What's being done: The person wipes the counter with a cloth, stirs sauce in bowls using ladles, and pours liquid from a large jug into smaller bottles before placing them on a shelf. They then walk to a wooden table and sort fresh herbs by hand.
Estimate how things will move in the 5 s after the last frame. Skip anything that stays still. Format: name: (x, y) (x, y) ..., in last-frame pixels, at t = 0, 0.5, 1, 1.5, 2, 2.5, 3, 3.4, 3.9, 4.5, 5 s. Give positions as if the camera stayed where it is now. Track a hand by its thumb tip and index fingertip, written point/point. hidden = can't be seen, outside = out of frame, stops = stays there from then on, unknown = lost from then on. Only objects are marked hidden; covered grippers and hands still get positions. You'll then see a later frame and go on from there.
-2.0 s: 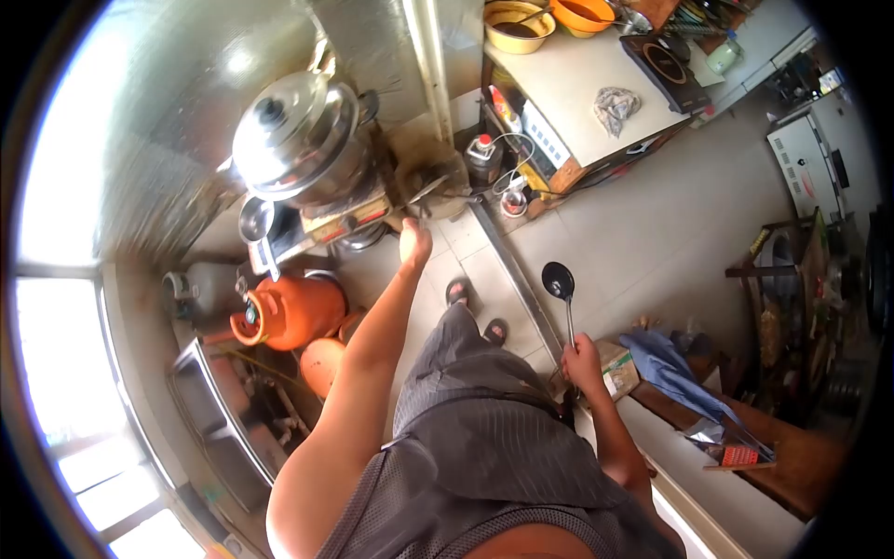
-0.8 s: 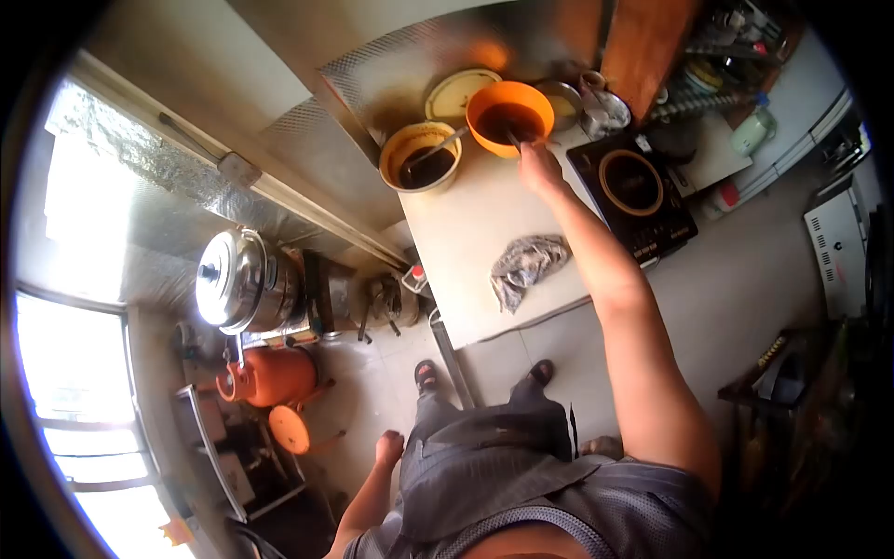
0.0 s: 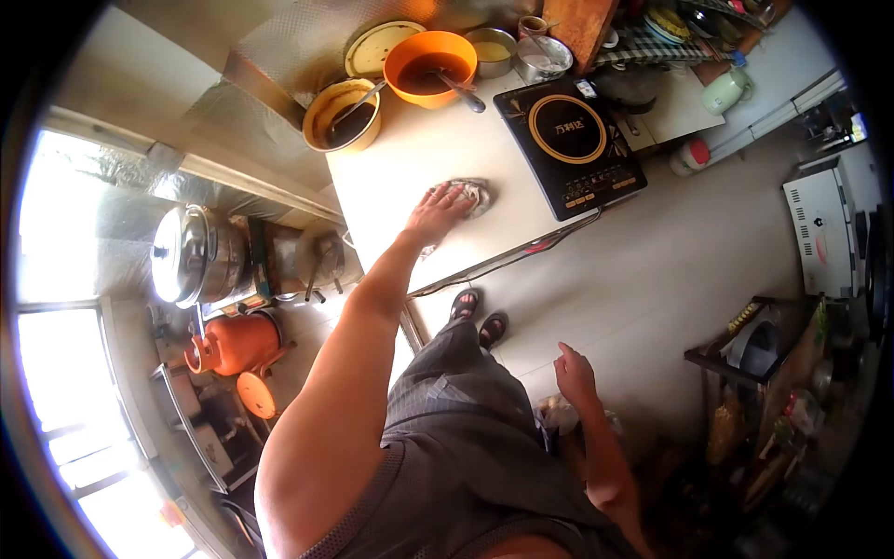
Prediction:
grey wiping cloth: (465, 200) (366, 200) (475, 184) (508, 155) (513, 210) (473, 192) (473, 185) (462, 189) (468, 183) (479, 185) (475, 195)
round metal wok lid: (629, 92) (629, 92) (629, 92) (629, 92) (629, 92) (629, 92) (624, 86) (642, 89) (698, 120) (668, 105) (669, 107)
left hand: (461, 222)/(470, 199) (381, 213)/(364, 191) (460, 178)/(477, 166) (487, 150)/(524, 147) (494, 186)/(510, 175) (495, 211)/(482, 193) (510, 196)/(478, 184) (501, 201)/(468, 186) (508, 193)/(473, 182) (503, 193)/(482, 187) (370, 144)/(379, 152)
right hand: (557, 360)/(561, 345) (490, 250)/(488, 229) (502, 150)/(505, 134) (572, 153)/(529, 154) (534, 206)/(522, 175) (657, 122)/(657, 116) (623, 68)/(618, 68) (644, 79)/(638, 70) (704, 116)/(701, 108) (663, 103)/(661, 96) (665, 135)/(662, 136)

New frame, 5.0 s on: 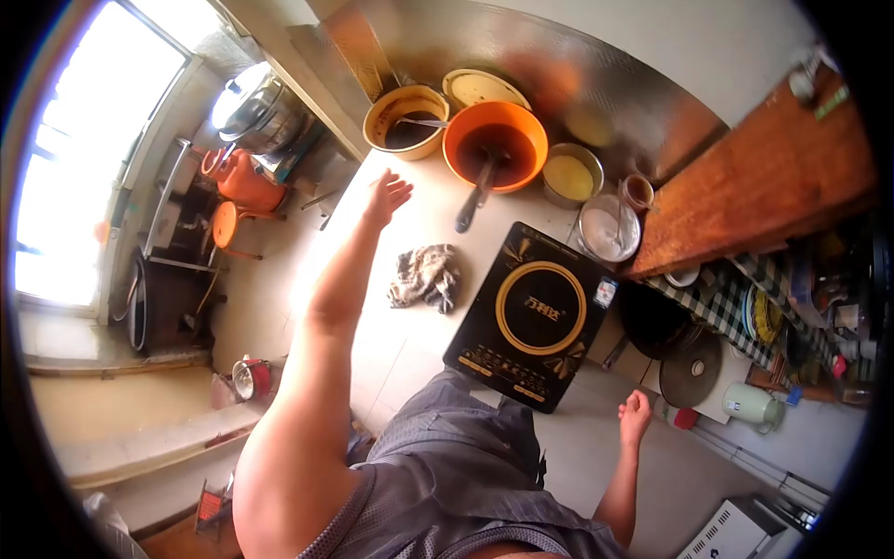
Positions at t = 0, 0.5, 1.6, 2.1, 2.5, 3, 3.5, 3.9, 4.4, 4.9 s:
yellow enamel bowl: (407, 122) (407, 122) (382, 169) (382, 169) (386, 170) (375, 180) (379, 325) (495, 437) (566, 451) (591, 466)
small steel ladle: (422, 122) (422, 122) (379, 183) (386, 203) (392, 190) (386, 201) (400, 346) (512, 448) (566, 479) (581, 482)
left hand: (387, 168)/(398, 177) (408, 149)/(413, 150) (371, 203)/(375, 222) (373, 209)/(395, 233) (386, 191)/(408, 199) (383, 218)/(399, 220) (402, 354)/(430, 353) (500, 450)/(528, 448) (555, 455)/(569, 465) (570, 480)/(578, 486)
right hand: (632, 396)/(631, 392) (590, 419)/(594, 413) (492, 355)/(493, 346) (477, 357)/(478, 347) (484, 373)/(485, 364) (426, 326)/(429, 318) (418, 389)/(421, 405) (523, 481)/(521, 491) (566, 517)/(555, 524) (631, 371)/(632, 355)

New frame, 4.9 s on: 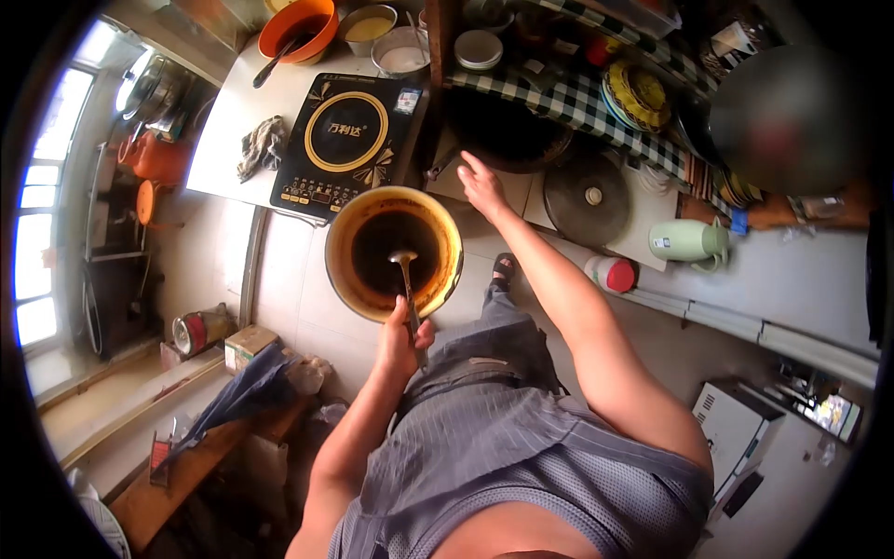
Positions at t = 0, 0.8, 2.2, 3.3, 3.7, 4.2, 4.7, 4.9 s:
yellow enamel bowl: (394, 254) (466, 226) (484, 195) (485, 200) (486, 199) (483, 197) stops
small steel ladle: (409, 293) (478, 263) (493, 228) (490, 234) (490, 233) (486, 231) (487, 229) (484, 236)
long steel ladle with grey grip: (446, 162) (541, 142) (527, 137) (549, 170) (550, 169) (548, 169) (544, 200) (523, 214)
left hand: (401, 296)/(415, 305) (470, 268)/(485, 276) (487, 235)/(489, 239) (483, 241)/(486, 245) stops
right hand: (460, 169)/(463, 158) (555, 165)/(555, 143) (539, 149)/(540, 154) (576, 180)/(565, 185) (579, 181)/(567, 187) (576, 183)/(562, 186) (585, 226)/(571, 229) (566, 259)/(565, 260)

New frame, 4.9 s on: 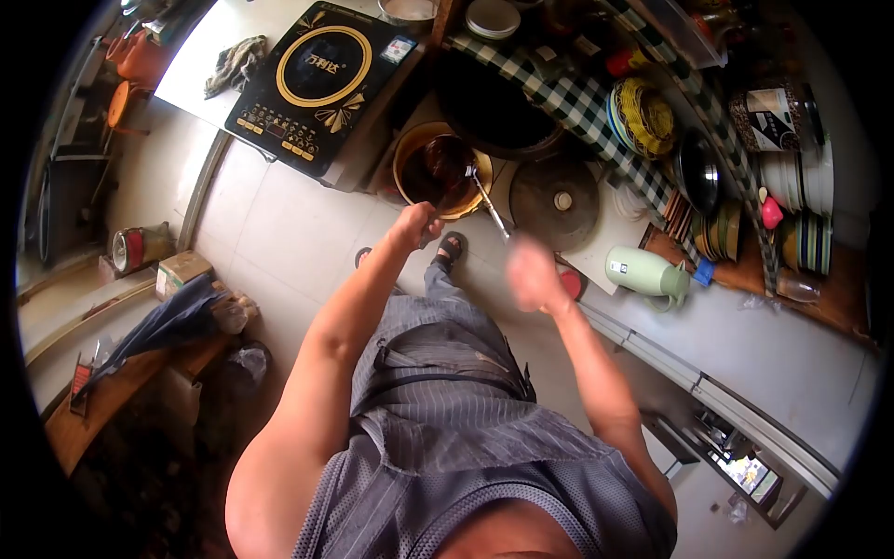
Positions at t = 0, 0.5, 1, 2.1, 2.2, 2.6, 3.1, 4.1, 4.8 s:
long steel ladle with grey grip: (485, 200) (477, 206) (484, 217) (526, 113) (528, 113) (541, 137) (538, 145) (517, 153) (528, 152)
right hand: (518, 259)/(516, 260) (499, 277)/(505, 246) (515, 273)/(501, 260) (545, 146)/(539, 120) (548, 148)/(542, 124) (559, 164)/(557, 146) (562, 167)/(557, 156) (544, 174)/(532, 167) (560, 178)/(544, 170)

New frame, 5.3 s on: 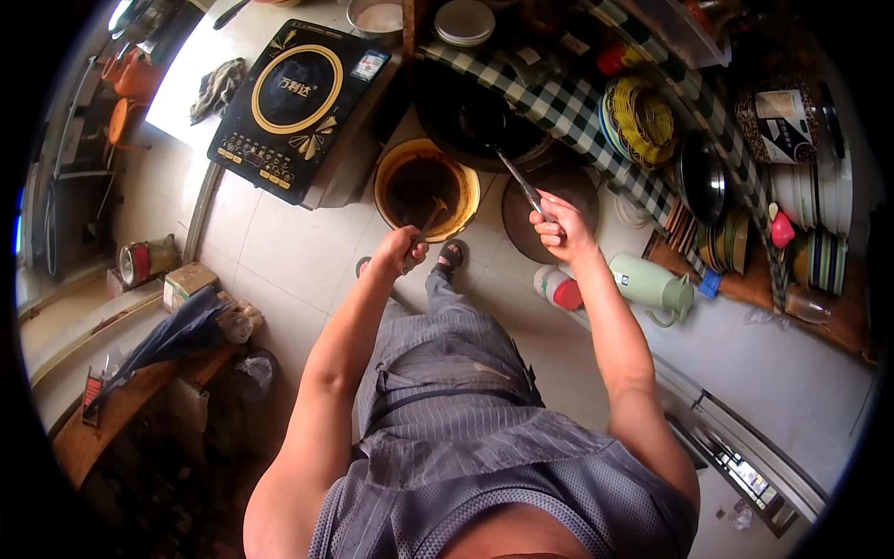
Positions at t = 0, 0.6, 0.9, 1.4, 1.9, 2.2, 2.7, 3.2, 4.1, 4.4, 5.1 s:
long steel ladle with grey grip: (513, 170) (468, 214) (457, 226) (460, 231) (468, 238) (475, 234) (518, 160) (506, 164) (511, 168) (512, 165) (472, 227)
right hand: (545, 199)/(531, 190) (498, 280)/(497, 251) (487, 296)/(483, 264) (492, 299)/(488, 268) (499, 299)/(495, 273) (524, 292)/(502, 277) (526, 206)/(530, 206) (530, 189)/(521, 181) (540, 198)/(531, 188) (540, 199)/(530, 188) (505, 272)/(495, 254)

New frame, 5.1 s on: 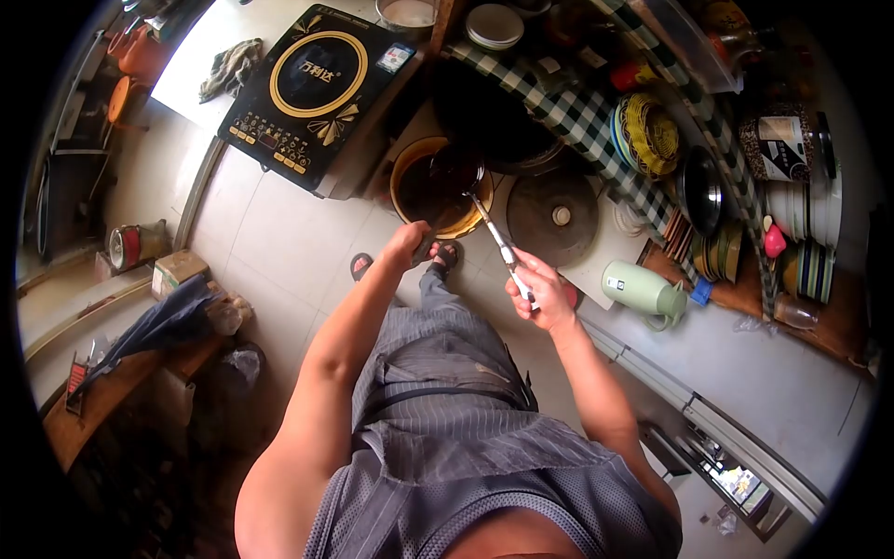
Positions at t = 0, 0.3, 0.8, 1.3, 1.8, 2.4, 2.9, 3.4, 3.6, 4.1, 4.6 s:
long steel ladle with grey grip: (489, 224) (487, 222) (479, 232) (480, 239) (546, 159) (519, 171) (525, 174) (526, 174) (526, 174) (524, 192) (487, 231)
right hand: (521, 269)/(510, 251) (507, 289)/(508, 263) (512, 305)/(511, 273) (523, 294)/(506, 275) (553, 203)/(549, 196) (540, 195)/(532, 186) (550, 207)/(539, 195) unknown

